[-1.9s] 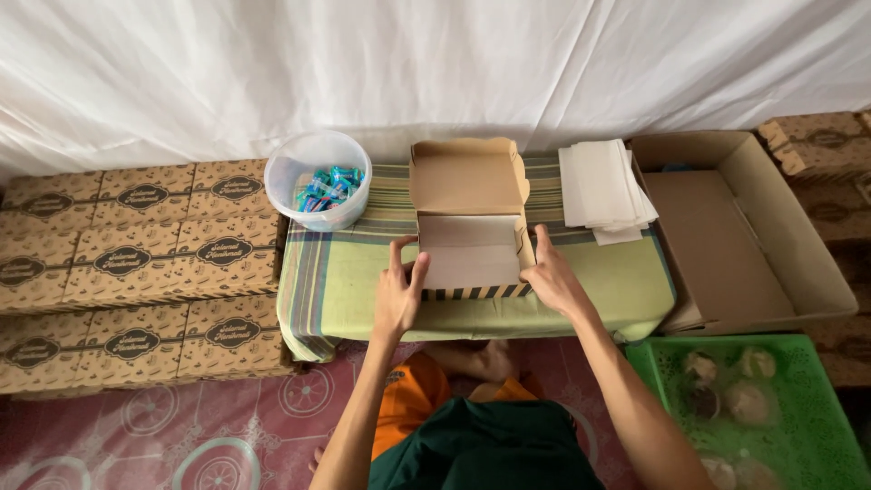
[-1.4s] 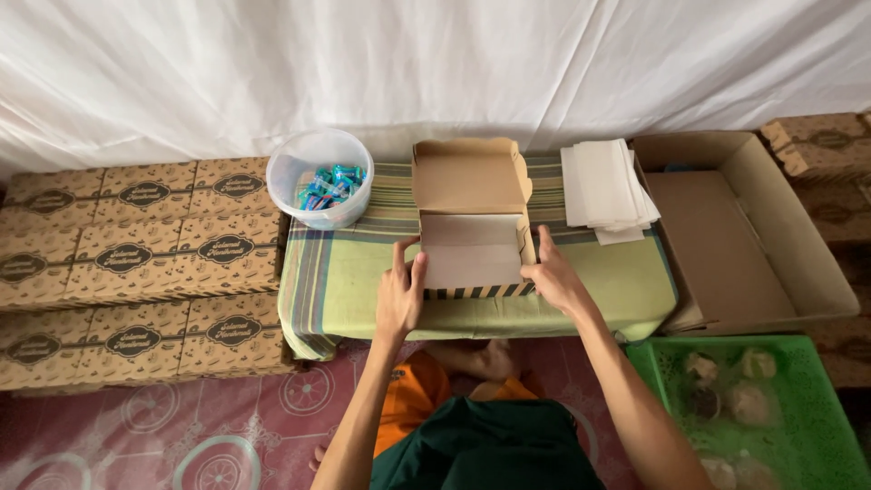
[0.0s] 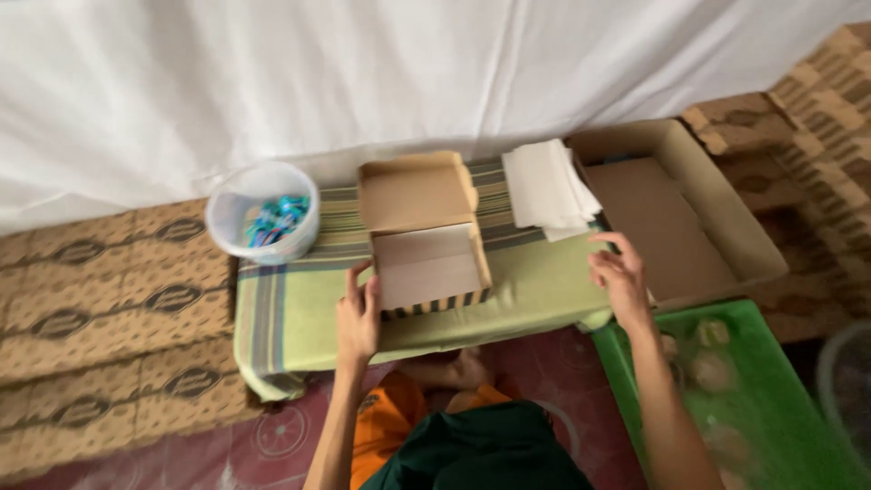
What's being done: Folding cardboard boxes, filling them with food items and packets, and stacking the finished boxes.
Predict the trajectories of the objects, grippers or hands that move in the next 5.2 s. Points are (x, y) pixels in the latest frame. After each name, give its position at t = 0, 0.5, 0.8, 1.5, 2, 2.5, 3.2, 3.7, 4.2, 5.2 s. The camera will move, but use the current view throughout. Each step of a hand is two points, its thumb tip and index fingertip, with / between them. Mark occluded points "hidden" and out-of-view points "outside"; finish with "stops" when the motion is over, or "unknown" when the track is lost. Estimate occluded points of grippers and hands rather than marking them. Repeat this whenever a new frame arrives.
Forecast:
flat brown cardboard sheet: (660, 225) (660, 225) (660, 225) (660, 225) (660, 225) (660, 225) (660, 225) (656, 226) (653, 220) (675, 177)
wrapped cupcake with cream top: (667, 346) (667, 346) (667, 346) (663, 347) (770, 314) (729, 349) (666, 337) stops
right hand: (593, 261)/(592, 240) (688, 333)/(689, 320) (658, 346)/(678, 340) (647, 367)/(670, 345) (721, 312)/(787, 324) (725, 355)/(750, 361) (634, 252)/(623, 227) (611, 256)/(629, 244) (623, 244)/(642, 233) (747, 181)/(738, 155)

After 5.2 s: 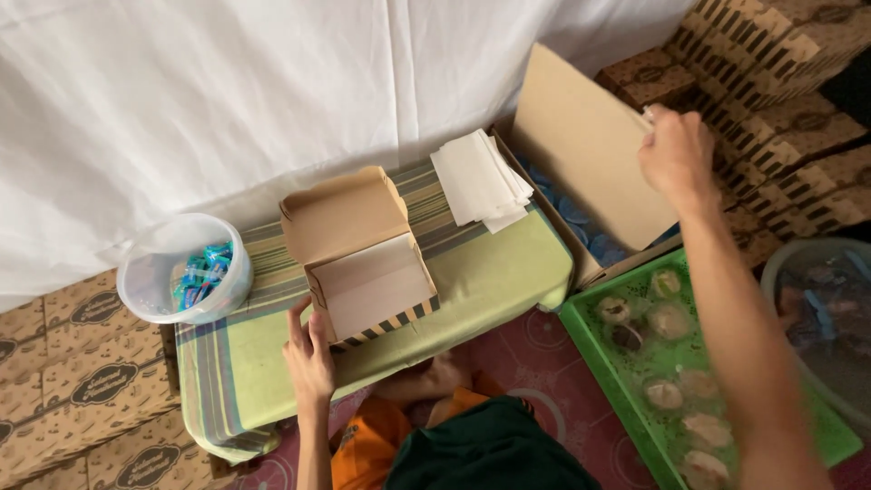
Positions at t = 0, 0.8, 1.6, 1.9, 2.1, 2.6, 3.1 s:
flat brown cardboard sheet: (595, 147) (625, 123) (584, 204) (496, 207) (425, 207) (364, 207) (433, 190)
clear wrapped straw: hidden (744, 56) (717, 168) (638, 168) (576, 169) (605, 171) (611, 166)
left hand: (311, 316)/(314, 302) (306, 318)/(310, 305) (307, 319)/(307, 304) (304, 321)/(300, 307) (396, 310)/(376, 282) (347, 317)/(337, 305) (409, 307)/(400, 302)
right hand: (659, 139)/(646, 115) (748, 107)/(730, 96) (681, 211)/(681, 192) (599, 210)/(596, 195) (540, 219)/(534, 205) (587, 202)/(592, 211) (532, 227)/(524, 184)

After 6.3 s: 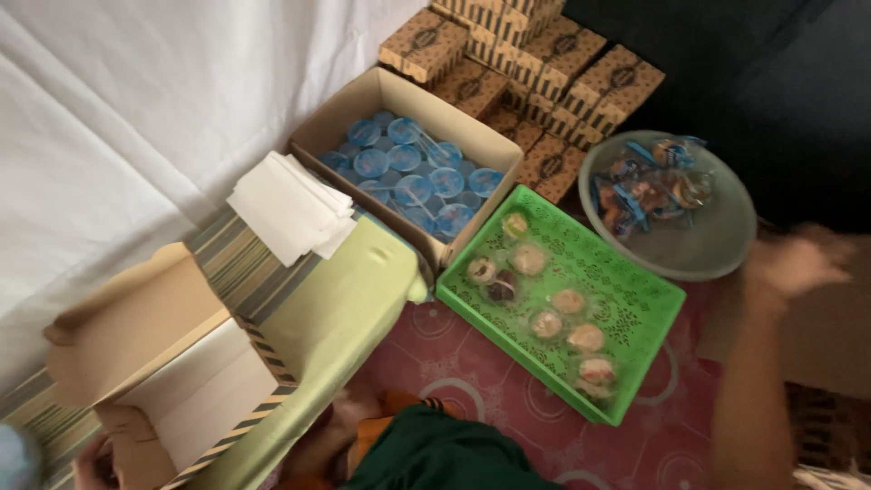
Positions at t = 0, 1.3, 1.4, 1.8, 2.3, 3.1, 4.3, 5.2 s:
water cup with blue lid: hidden hidden hidden (439, 195) (418, 191) (121, 455) outside outside
left hand: (125, 444)/(118, 413) (134, 444)/(122, 427) (130, 446)/(122, 428) (125, 445)/(114, 428) (121, 448)/(114, 430) (59, 484)/(57, 430) (64, 473)/(101, 436) (18, 455)/outside
right hand: (760, 232)/(820, 233) (448, 226)/(452, 199) (449, 231)/(450, 197) (446, 206)/(434, 178) (439, 169)/(425, 150) (107, 441)/(161, 390) (200, 319)/(205, 312) (213, 311)/(199, 305)

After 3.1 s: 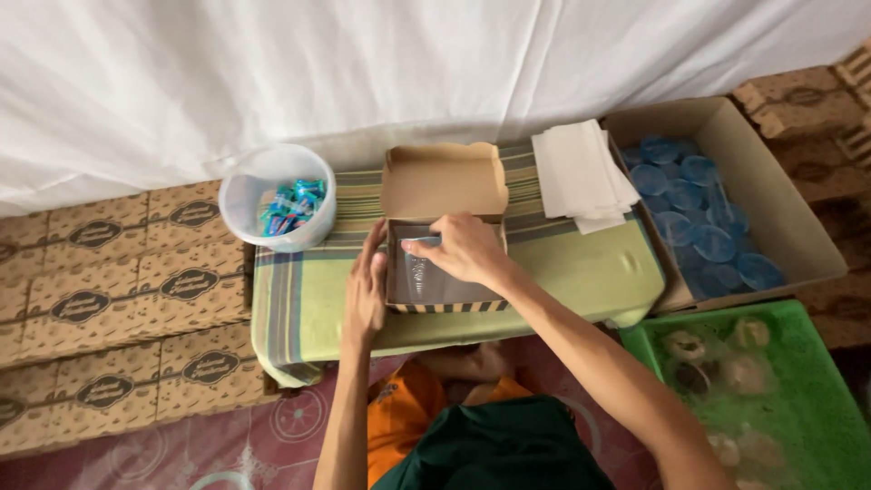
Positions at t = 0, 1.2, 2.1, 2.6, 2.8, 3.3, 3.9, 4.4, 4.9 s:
small blue-green candy packet: hidden hidden hidden hidden (282, 166) (276, 177) (282, 164) (288, 150) (388, 183)
left hand: (379, 253)/(384, 218) (382, 249)/(400, 243) (318, 211)/(302, 172) (296, 190)/(298, 165) (282, 180)/(280, 164) (268, 188)/(275, 173) (273, 206)/(275, 187) (286, 147)/(308, 128) (395, 198)/(386, 184)
right hand: (403, 249)/(435, 242) (501, 217)/(499, 213) (494, 216)/(483, 204) (492, 215)/(479, 202) (492, 214)/(481, 202) (490, 215)/(478, 208) (489, 213)/(477, 212) (489, 220)/(480, 208) (490, 216)/(482, 218)

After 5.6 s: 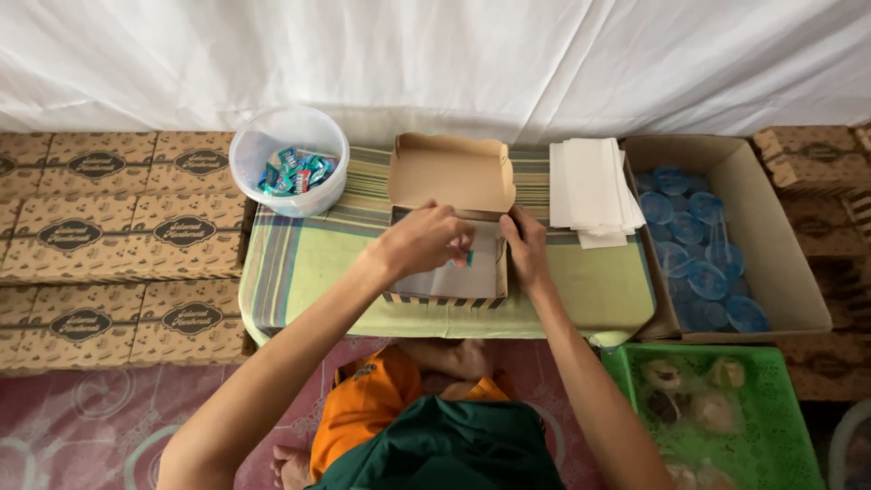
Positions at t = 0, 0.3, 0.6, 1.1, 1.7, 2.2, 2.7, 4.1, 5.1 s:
clear wrapped straw: (720, 235) (720, 235) (720, 235) (720, 235) (720, 235) (741, 238) (745, 239) (448, 219) hidden
small blue-green candy packet: (465, 257) (428, 245) (399, 213) hidden hidden hidden hidden hidden hidden
left hand: (465, 266)/(463, 253) (433, 256)/(429, 244) (388, 210)/(400, 199) (353, 204)/(349, 195) (395, 238)/(411, 225) (396, 238)/(411, 223) (396, 239)/(410, 223) (391, 240)/(410, 217) (388, 240)/(407, 223)
right hand: (504, 215)/(496, 206) (503, 211)/(494, 209) (501, 216)/(493, 224) (552, 223)/(542, 225) (674, 280)/(688, 285) (709, 269)/(705, 268) (725, 271)/(736, 251) (487, 216)/(479, 222) (679, 281)/(678, 283)

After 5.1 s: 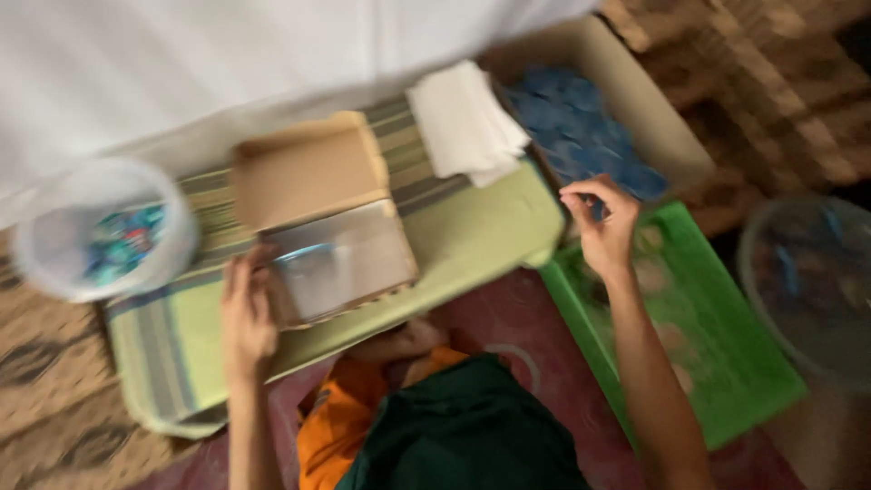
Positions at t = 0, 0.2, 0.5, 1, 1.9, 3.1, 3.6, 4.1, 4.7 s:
white bun in clear wrapper: (653, 276) (653, 276) (653, 276) (650, 268) (704, 234) (350, 267) (322, 291) (312, 305) (326, 290)
left hand: (255, 282)/(273, 250) (261, 272)/(270, 249) (260, 272)/(270, 244) (256, 271)/(267, 243) (258, 269)/(269, 246) (366, 280)/(333, 258) (330, 280)/(320, 282) (306, 282)/(301, 295) (319, 280)/(281, 245)
right hand: (561, 195)/(561, 198) (631, 226)/(633, 225) (628, 302)/(624, 282) (634, 275)/(680, 252) (715, 255)/(720, 243) (385, 259)/(411, 235) (373, 255)/(371, 239) (372, 234)/(377, 239) (371, 282)/(365, 244)

